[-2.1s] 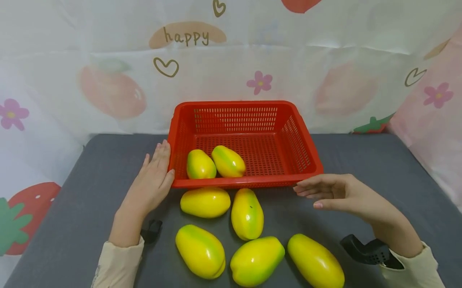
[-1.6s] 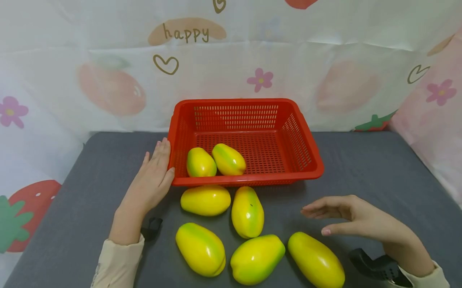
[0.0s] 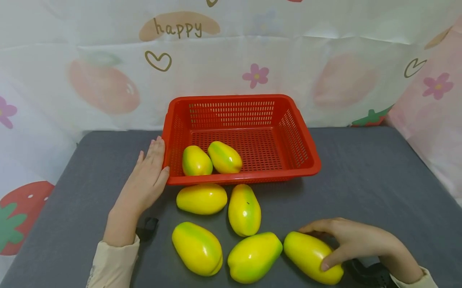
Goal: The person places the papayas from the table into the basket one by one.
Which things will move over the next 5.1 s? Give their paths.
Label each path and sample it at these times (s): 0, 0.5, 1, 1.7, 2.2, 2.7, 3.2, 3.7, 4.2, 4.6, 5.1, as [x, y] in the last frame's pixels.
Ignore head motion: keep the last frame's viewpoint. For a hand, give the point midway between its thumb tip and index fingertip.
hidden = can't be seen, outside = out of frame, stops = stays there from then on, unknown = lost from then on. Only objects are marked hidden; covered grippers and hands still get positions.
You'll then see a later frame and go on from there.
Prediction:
yellow papaya: [313, 258] [313, 258] [314, 255] [309, 231] [309, 220] [307, 208] [301, 188] [292, 170] [283, 158] [279, 151] [271, 141]
right hand: [300, 240] [300, 241] [301, 239] [301, 218] [302, 207] [303, 196] [298, 177] [289, 160] [281, 150] [277, 143] [268, 135]

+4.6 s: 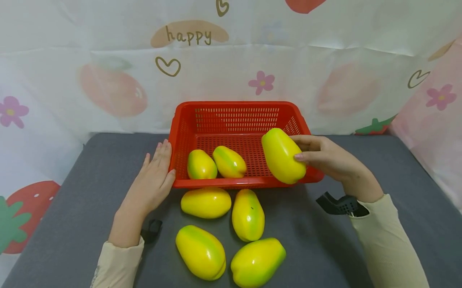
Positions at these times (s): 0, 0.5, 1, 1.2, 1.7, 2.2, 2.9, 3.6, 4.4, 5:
yellow papaya: [284, 156] [276, 147] [262, 135] [257, 133] [256, 137] [254, 146] [256, 152] [256, 156] stops
right hand: [282, 148] [273, 140] [260, 131] [256, 129] [254, 132] [250, 140] [250, 145] [250, 151] [253, 149] [257, 144]

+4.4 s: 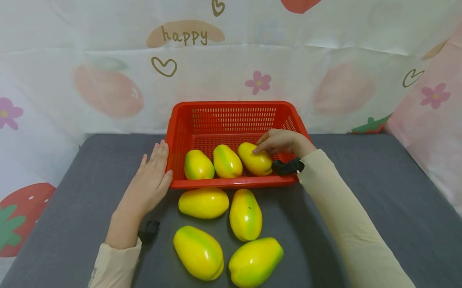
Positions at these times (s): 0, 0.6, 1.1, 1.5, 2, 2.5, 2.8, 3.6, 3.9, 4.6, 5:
right hand: [250, 149] [254, 143] [266, 143] [284, 161] [299, 188] [297, 230] [289, 251] [272, 245] [265, 243] [254, 245] [254, 244]

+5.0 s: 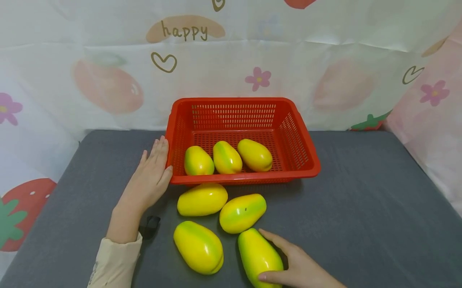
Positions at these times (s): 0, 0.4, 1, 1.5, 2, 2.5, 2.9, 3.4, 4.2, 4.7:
yellow-green papaya: [261, 258] [266, 257] [272, 253] [275, 250] [278, 240] [278, 230] [279, 226] [281, 219] [284, 192] [284, 182]
right hand: [254, 240] [258, 237] [265, 233] [268, 230] [271, 221] [270, 212] [271, 209] [275, 204] [279, 179] [278, 171]

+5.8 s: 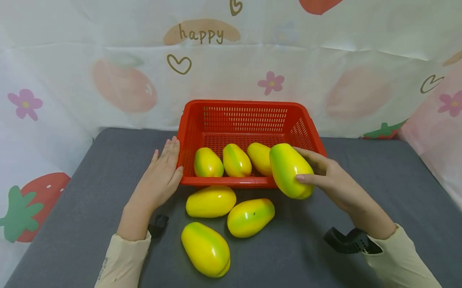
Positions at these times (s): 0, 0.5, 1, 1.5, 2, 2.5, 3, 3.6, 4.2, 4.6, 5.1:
yellow-green papaya: [292, 171] [291, 162] [291, 148] [292, 140] [286, 129] [282, 127] [279, 134] [279, 137] [279, 137] [279, 138] [277, 144]
right hand: [285, 160] [284, 152] [285, 139] [283, 131] [275, 123] [271, 123] [267, 131] [268, 133] [268, 133] [269, 133] [271, 130]

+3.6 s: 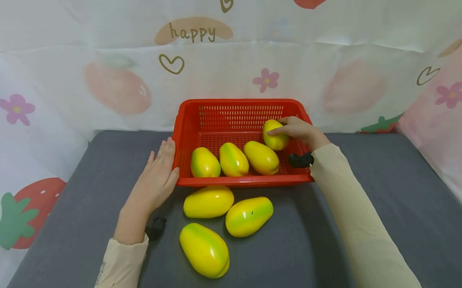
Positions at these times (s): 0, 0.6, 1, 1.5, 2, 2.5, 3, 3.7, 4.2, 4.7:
right hand: [265, 130] [264, 131] [265, 131] [268, 127] [268, 124] [265, 122] [269, 133] [273, 164] [275, 180] [271, 191]

